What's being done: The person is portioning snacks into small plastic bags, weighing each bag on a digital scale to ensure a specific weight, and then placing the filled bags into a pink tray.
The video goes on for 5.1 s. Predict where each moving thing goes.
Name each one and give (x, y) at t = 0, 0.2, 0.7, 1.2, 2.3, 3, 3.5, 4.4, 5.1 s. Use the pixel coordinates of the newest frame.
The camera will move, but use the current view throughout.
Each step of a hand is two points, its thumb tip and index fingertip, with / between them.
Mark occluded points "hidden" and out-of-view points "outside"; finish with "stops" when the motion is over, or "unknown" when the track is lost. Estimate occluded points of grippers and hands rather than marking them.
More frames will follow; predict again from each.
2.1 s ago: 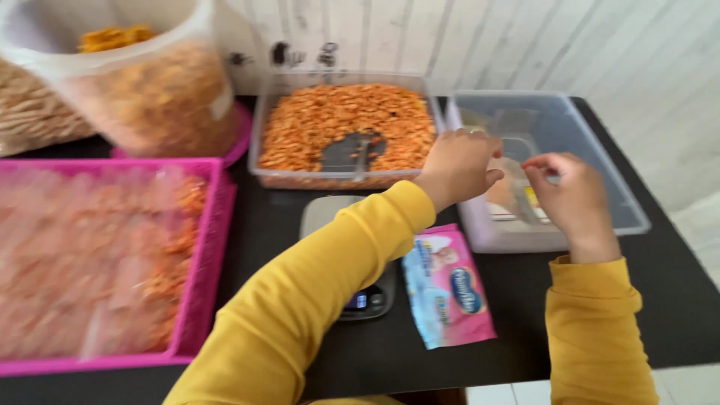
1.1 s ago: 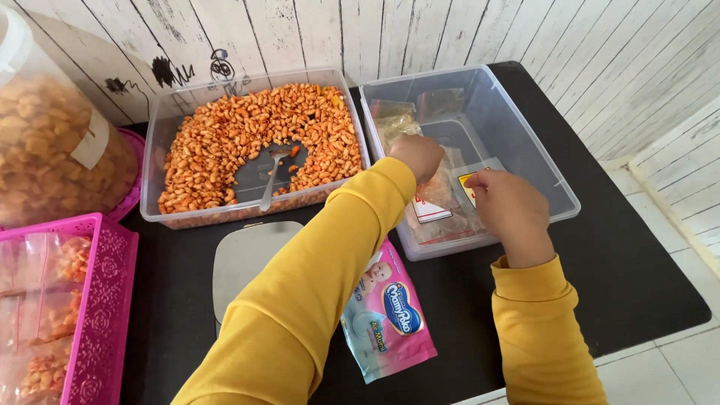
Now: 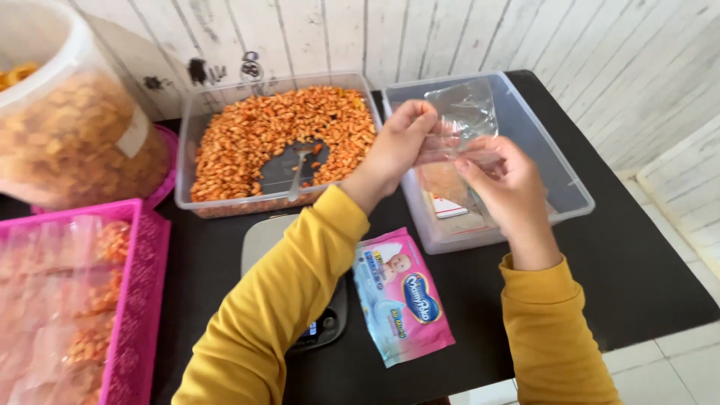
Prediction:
metal spoon: (299, 171) (299, 171) (299, 171) (299, 171) hidden (329, 134) (325, 107) (267, 124) (263, 120)
small clear zip bag: (452, 129) (413, 130) (273, 156) (251, 141) (238, 144) (239, 146) (253, 149) (254, 153) (232, 145)
left hand: (435, 113)/(440, 115) (386, 141)/(384, 144) (265, 150)/(256, 141) (256, 143)/(244, 143) (259, 144)/(235, 120) (260, 144)/(237, 121) (271, 158)/(250, 131) (278, 155)/(253, 147) (253, 138)/(215, 120)
right hand: (456, 162)/(468, 143) (423, 156)/(427, 147) (284, 139)/(288, 117) (268, 127)/(260, 117) (295, 154)/(283, 153) (327, 123)/(326, 136) (332, 86)/(329, 96) (262, 116)/(261, 121) (262, 116)/(259, 118)

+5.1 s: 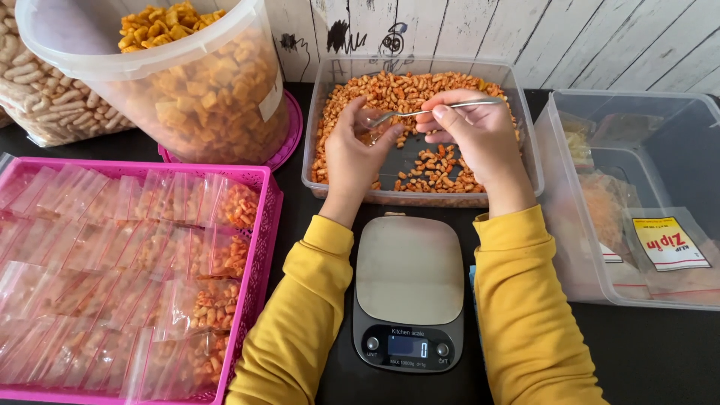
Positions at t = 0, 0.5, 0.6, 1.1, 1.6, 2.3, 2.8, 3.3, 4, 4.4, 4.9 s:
metal spoon: (425, 111) (449, 95) (485, 89) (473, 131) (452, 146) (432, 110) (465, 110) (439, 151) (467, 97) (466, 104) (434, 156)
small clear zip bag: (375, 129) (374, 134) (374, 135) (375, 135) (375, 135) (391, 141) (381, 135) stops
left hand: (402, 128)/(362, 98) (395, 127)/(377, 99) (396, 130)/(380, 99) (398, 132)/(379, 99) (398, 135)/(375, 99) (416, 147)/(393, 99) (404, 137)/(380, 98) (403, 137)/(378, 97) (404, 145)/(387, 101) stops
right hand: (434, 108)/(425, 109) (467, 94)/(455, 91) (504, 85)/(494, 81) (495, 121)/(486, 124) (462, 131)/(458, 140) (437, 102)/(428, 107) (493, 95)/(483, 99) (445, 136)/(442, 146) (487, 79)/(475, 84) (487, 91)/(475, 98) (438, 144)/(436, 151)

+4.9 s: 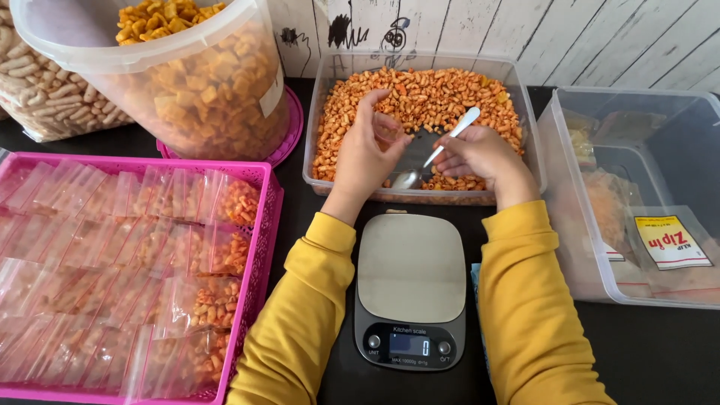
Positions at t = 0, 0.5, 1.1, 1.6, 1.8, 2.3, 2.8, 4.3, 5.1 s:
metal spoon: (436, 152) (459, 135) (447, 98) (444, 125) (438, 163) (423, 170) stops
small clear zip bag: (385, 134) (381, 132) (393, 141) (374, 146) (369, 148) (401, 220) (421, 311) (403, 329) outside
left hand: (408, 141)/(386, 92) (399, 136)/(381, 91) (413, 150)/(395, 95) (381, 130)/(367, 80) (368, 128)/(385, 78) (384, 198)/(435, 127) (420, 240)/(419, 234) (416, 294)/(405, 266) outside
right hand: (441, 140)/(438, 148) (471, 117)/(471, 124) (462, 83)/(449, 89) (455, 116)/(451, 112) (431, 169)/(431, 156) (444, 192)/(434, 169) (434, 249)/(434, 239) (431, 278)/(431, 272) (41, 314)/(30, 310)

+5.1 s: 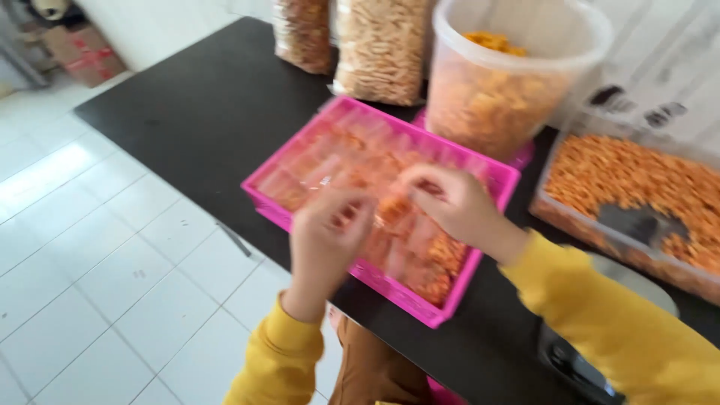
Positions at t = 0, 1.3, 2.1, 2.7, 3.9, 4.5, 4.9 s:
small clear zip bag: (391, 205) (288, 170) hidden hidden hidden hidden hidden
small clear zip bag: hidden hidden hidden hidden outside (659, 196) (646, 194)
left hand: (369, 207)/(375, 199) (476, 199)/(455, 158) outside outside outside (664, 189)/(645, 189) (650, 217)/(672, 172)
right hand: (411, 191)/(401, 185) (470, 203)/(464, 192) outside outside outside (687, 194)/(680, 183) (668, 195)/(653, 180)

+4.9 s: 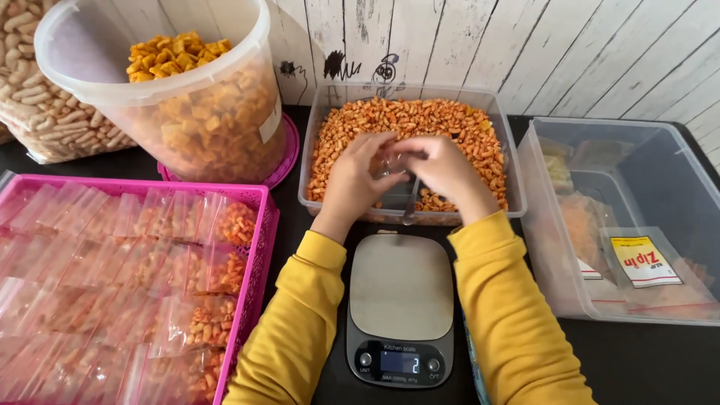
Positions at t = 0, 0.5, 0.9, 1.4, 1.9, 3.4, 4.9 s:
metal spoon: (413, 198) (413, 171) (457, 137) (420, 158) (455, 127) (422, 165) (427, 151)
small clear zip bag: (388, 164) (365, 152) (362, 151) (363, 153) stops
left hand: (405, 181)/(397, 135) (395, 155)/(375, 126) (393, 153)/(371, 126) (395, 153)/(371, 127) (395, 156)/(373, 132) stops
right hand: (402, 161)/(386, 150) (414, 173)/(408, 170) (469, 127)/(466, 127) (431, 147)/(420, 154) (480, 112)/(468, 117) (435, 146)/(428, 155) (447, 140)/(438, 146)

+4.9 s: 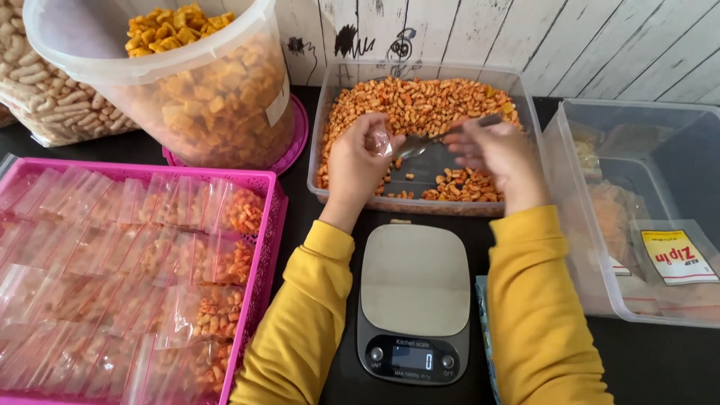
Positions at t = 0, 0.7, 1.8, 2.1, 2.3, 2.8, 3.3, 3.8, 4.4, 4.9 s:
metal spoon: (444, 135) (461, 132) (448, 124) (441, 174) (441, 186) (438, 178) stops
small clear zip bag: (379, 141) (377, 142) (379, 151) (386, 154) (395, 173) (422, 270) (410, 291) (410, 291) (404, 298) (105, 371)
left hand: (406, 140)/(386, 118) (404, 137)/(384, 120) (376, 119)/(382, 99) (389, 116)/(391, 111) (408, 141)/(400, 129) (420, 239)/(418, 229) (383, 242)/(368, 228) (352, 227)/(346, 218) (394, 284)/(375, 253) (84, 404)/(69, 404)
right hand: (467, 124)/(456, 130) (491, 107)/(474, 118) (469, 128)/(465, 121) (435, 196)/(435, 173) (421, 223)/(436, 182) (448, 238)/(448, 232) (445, 255)/(444, 234) (483, 244)/(482, 228) (420, 264)/(421, 256) (126, 362)/(116, 354)

